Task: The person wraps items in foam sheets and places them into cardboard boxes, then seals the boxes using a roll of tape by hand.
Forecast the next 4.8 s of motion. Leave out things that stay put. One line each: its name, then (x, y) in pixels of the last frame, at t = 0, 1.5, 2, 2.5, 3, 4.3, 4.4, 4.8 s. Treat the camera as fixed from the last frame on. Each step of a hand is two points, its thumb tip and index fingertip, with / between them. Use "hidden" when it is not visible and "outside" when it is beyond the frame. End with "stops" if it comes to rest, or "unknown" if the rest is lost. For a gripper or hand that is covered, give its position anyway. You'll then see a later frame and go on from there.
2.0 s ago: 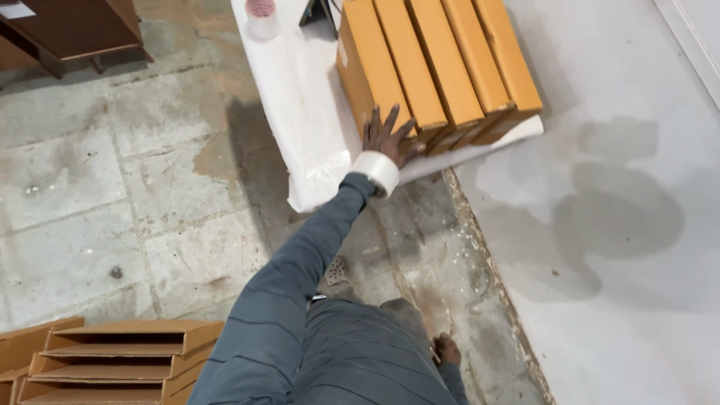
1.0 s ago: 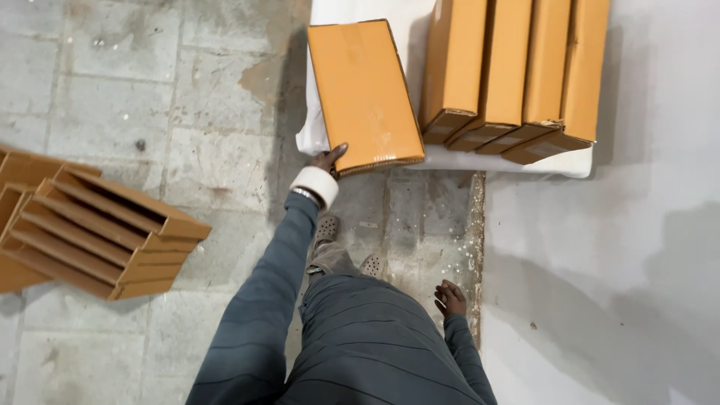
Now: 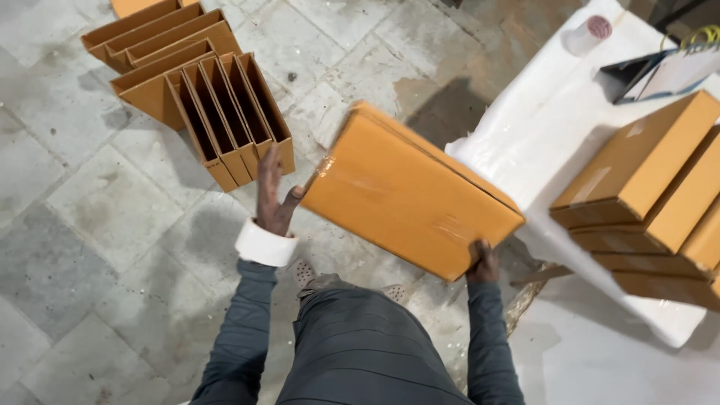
flat orange-brown cardboard box: (407, 191) (286, 231) (327, 235) (348, 226) (350, 224) (368, 214) (366, 216) (362, 218)
left hand: (295, 193)/(279, 147) (269, 264)/(239, 218) (293, 266)/(266, 231) (287, 259)/(291, 260) (291, 262)/(293, 265) (321, 286)/(322, 296) (318, 284)/(318, 294) (307, 262)/(308, 277)
right hand: (482, 241)/(479, 229) (272, 218)/(252, 181) (301, 194)/(291, 190) (288, 203)/(297, 198) (286, 210)/(297, 205) (296, 216)/(307, 204) stops

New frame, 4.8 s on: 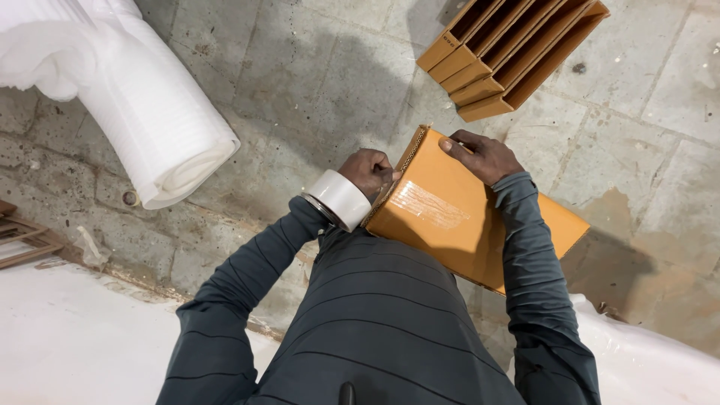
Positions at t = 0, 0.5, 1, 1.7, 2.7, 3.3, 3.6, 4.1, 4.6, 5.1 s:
flat orange-brown cardboard box: (465, 211) (463, 212) (467, 214) (452, 207) (285, 68) (278, 57) (280, 3) outside outside outside
left hand: (399, 173)/(384, 179) (397, 180)/(385, 187) (387, 189)/(373, 194) (367, 200)/(375, 178) (293, 101)/(303, 107) (260, 64)/(271, 83) (264, 10)/(277, 34) outside outside outside
right hand: (446, 143)/(451, 144) (445, 146)/(451, 146) (441, 149)/(447, 148) (446, 148)/(444, 144) (308, 96)/(306, 50) (278, 31)/outside outside outside outside outside

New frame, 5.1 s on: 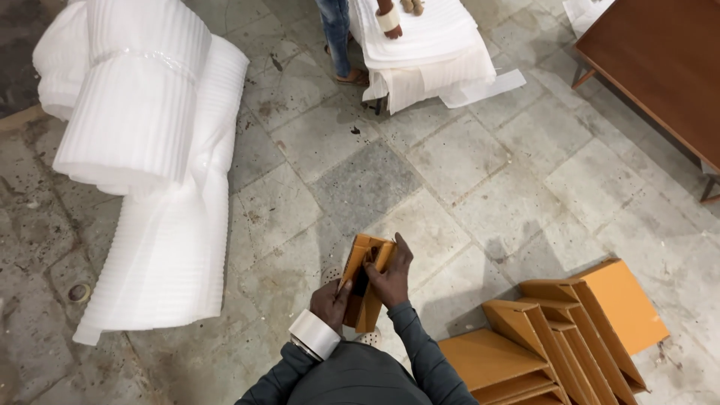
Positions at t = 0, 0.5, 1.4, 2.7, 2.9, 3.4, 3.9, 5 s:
flat orange-brown cardboard box: (367, 281) (371, 280) (379, 286) (387, 287) (391, 285) (398, 282) (404, 282) (408, 261)
left hand: (349, 282)/(349, 287) (347, 284)/(341, 296) (350, 285)/(345, 296) (348, 273)/(355, 281) (358, 275)/(355, 266) (383, 333)/(386, 289) (377, 326)/(386, 300) (382, 264)/(350, 242)
right hand: (371, 265)/(399, 235) (403, 278)/(405, 251) (393, 284)/(405, 261) (419, 297)/(418, 280) (414, 291)/(416, 277) (411, 289)/(415, 276) (420, 285)/(423, 276) (426, 284)/(425, 271)

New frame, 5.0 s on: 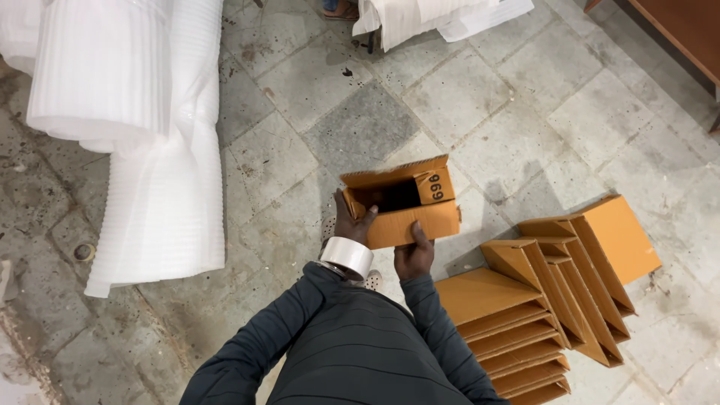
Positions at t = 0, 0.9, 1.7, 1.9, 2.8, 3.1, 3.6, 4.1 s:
flat orange-brown cardboard box: (402, 204) (384, 214) (381, 219) (382, 219) (389, 226) stops
left hand: (374, 208)/(341, 188) (348, 227)/(329, 192) (340, 226)/(321, 194) (341, 226)/(321, 193) (343, 230)/(328, 195) stops
right hand: (420, 225)/(419, 213) (403, 214)/(441, 210) (437, 211)/(434, 211) (443, 209)/(440, 207) (462, 213)/(449, 206) (460, 216)/(448, 209) stops

